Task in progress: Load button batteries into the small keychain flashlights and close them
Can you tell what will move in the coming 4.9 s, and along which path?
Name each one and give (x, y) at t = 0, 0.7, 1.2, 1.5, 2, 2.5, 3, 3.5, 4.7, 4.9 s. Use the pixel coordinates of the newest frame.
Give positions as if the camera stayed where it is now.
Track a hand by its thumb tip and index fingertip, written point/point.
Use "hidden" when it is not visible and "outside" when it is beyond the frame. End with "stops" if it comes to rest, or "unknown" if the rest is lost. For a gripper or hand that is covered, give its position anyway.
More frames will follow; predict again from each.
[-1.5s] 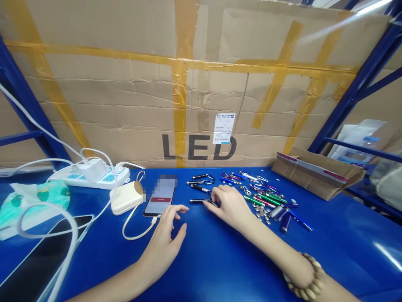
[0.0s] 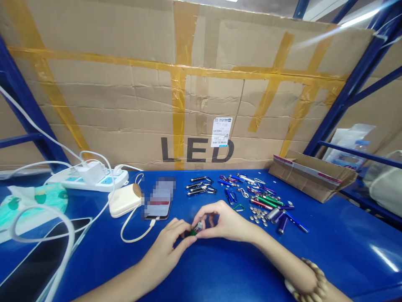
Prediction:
green keychain flashlight: (194, 231) (186, 223) (186, 222) (185, 223) (180, 228) (186, 234) (185, 230) (183, 230) (183, 227) (181, 224)
silver button battery: hidden hidden (247, 207) (247, 205) (232, 202) (199, 221) (195, 221) (190, 224) hidden hidden
left hand: (195, 234)/(196, 240) (192, 226)/(194, 225) (192, 224)/(194, 225) (191, 225)/(194, 226) (188, 225)/(192, 232) (193, 233)/(198, 237) (192, 230)/(191, 243) (190, 228)/(191, 239) (191, 225)/(194, 232) (188, 222)/(192, 226)
right hand: (196, 239)/(193, 228) (249, 200)/(248, 199) (252, 212)/(249, 208) (254, 208)/(248, 206) (235, 204)/(227, 195) (201, 225)/(196, 217) (194, 226)/(193, 215) (197, 226)/(188, 227) (203, 221)/(194, 208) (231, 200)/(228, 198)

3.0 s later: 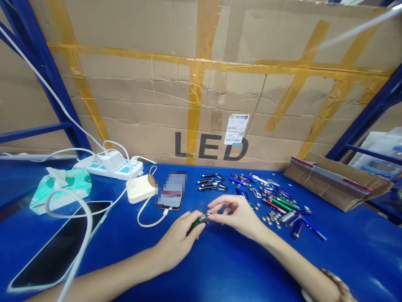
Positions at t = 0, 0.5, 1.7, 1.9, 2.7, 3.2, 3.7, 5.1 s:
left hand: (205, 222)/(203, 234) (203, 220)/(203, 230) (204, 218)/(206, 224) (201, 214)/(205, 218) (202, 214)/(205, 219) (200, 214)/(204, 219) (200, 215)/(204, 219) (204, 218)/(207, 223)
right hand: (208, 218)/(206, 208) (211, 218)/(202, 218) (217, 214)/(209, 201) (244, 197)/(241, 196) (260, 207)/(258, 208) (255, 203)/(253, 205) (254, 202)/(253, 207) (252, 201)/(253, 202)

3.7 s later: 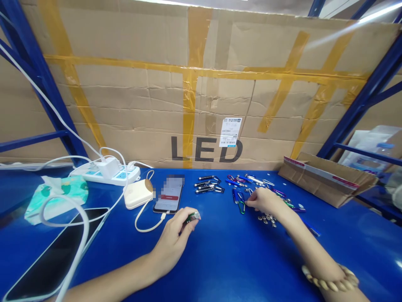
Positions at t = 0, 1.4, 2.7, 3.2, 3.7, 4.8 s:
green keychain flashlight: (190, 218) (191, 221) (205, 222) (199, 223) (205, 226) (199, 214)
silver button battery: hidden (246, 201) (238, 201) (227, 206) (215, 225) hidden
left hand: (196, 217)/(200, 221) (200, 219)/(203, 224) (211, 222)/(212, 230) (210, 222)/(209, 229) (211, 227)/(207, 238) (207, 212)/(207, 222)
right hand: (250, 203)/(249, 207) (248, 202)/(248, 202) (239, 200)/(241, 203) (227, 206)/(227, 206) (222, 229)/(213, 230) (253, 197)/(251, 195)

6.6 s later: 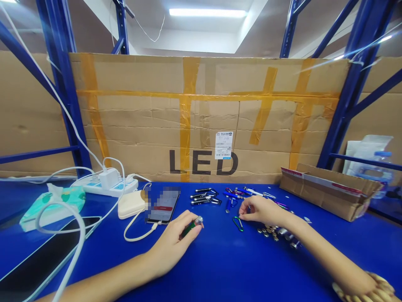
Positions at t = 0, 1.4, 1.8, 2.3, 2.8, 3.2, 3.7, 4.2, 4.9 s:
green keychain flashlight: (190, 226) (196, 231) (195, 231) (190, 225) (191, 220) (191, 223) (192, 227) (197, 227) (201, 236)
silver button battery: (240, 217) (206, 225) (204, 224) hidden hidden hidden hidden hidden hidden
flashlight end cap with ring: hidden hidden hidden hidden hidden (244, 205) (233, 197) (208, 223) (210, 233)
left hand: (202, 224)/(204, 232) (204, 232)/(198, 247) (203, 231)/(196, 247) (201, 220)/(202, 230) (200, 218)/(201, 228) (201, 220)/(202, 231) (200, 226)/(202, 230) (200, 229)/(206, 231) (201, 238)/(207, 241)
right hand: (240, 216)/(241, 216) (214, 229)/(205, 227) (212, 232)/(202, 230) (224, 210)/(218, 201) (252, 205)/(252, 205) (247, 205)/(247, 205) (236, 197)/(235, 198) (215, 226)/(210, 226) (213, 229)/(214, 234)

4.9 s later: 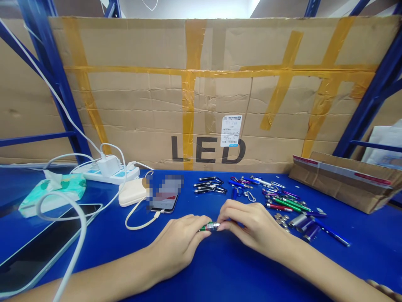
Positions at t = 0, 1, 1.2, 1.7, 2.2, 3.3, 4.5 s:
green keychain flashlight: (206, 227) (206, 225) (205, 224) (194, 219) (194, 220) (192, 221) (195, 224)
green carabiner clip: (245, 213) (245, 213) (245, 213) (245, 213) (244, 212) (211, 232) (208, 234)
flashlight end cap with ring: (217, 226) (216, 223) (216, 222) (206, 209) (206, 209) (197, 205) (202, 213)
left hand: (206, 229)/(213, 232) (208, 228)/(214, 235) (208, 228)/(214, 233) (205, 216)/(206, 223) (205, 217)/(204, 225) (207, 226)/(198, 228) (205, 225)/(198, 232)
right hand: (220, 221)/(220, 226) (214, 222)/(216, 231) (213, 217)/(217, 229) (253, 178)/(249, 177) (246, 216)/(239, 207) (209, 230)/(202, 227) (209, 230)/(216, 243)

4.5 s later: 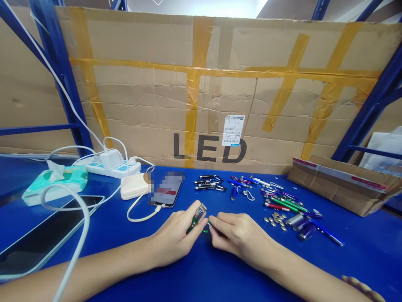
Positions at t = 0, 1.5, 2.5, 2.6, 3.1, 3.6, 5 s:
green keychain flashlight: (197, 218) (191, 210) (191, 211) (193, 213) (193, 212) (193, 214) (193, 217)
green carabiner clip: (208, 228) (210, 214) (210, 214) (210, 216) (211, 216) (210, 215) (214, 215)
flashlight end cap with ring: (203, 208) (196, 199) (195, 197) (198, 201) (197, 199) (197, 203) (198, 205)
left hand: (206, 219)/(199, 225) (206, 209)/(196, 215) (204, 210)/(200, 214) (205, 212)/(200, 218) (206, 210)/(200, 218) (207, 215)/(199, 219) (210, 226)/(200, 221)
right hand: (210, 224)/(216, 237) (210, 212)/(218, 232) (211, 221)/(201, 218) (210, 223)/(203, 220) (210, 222)/(209, 225) (212, 219)/(213, 228) (211, 225)/(204, 224)

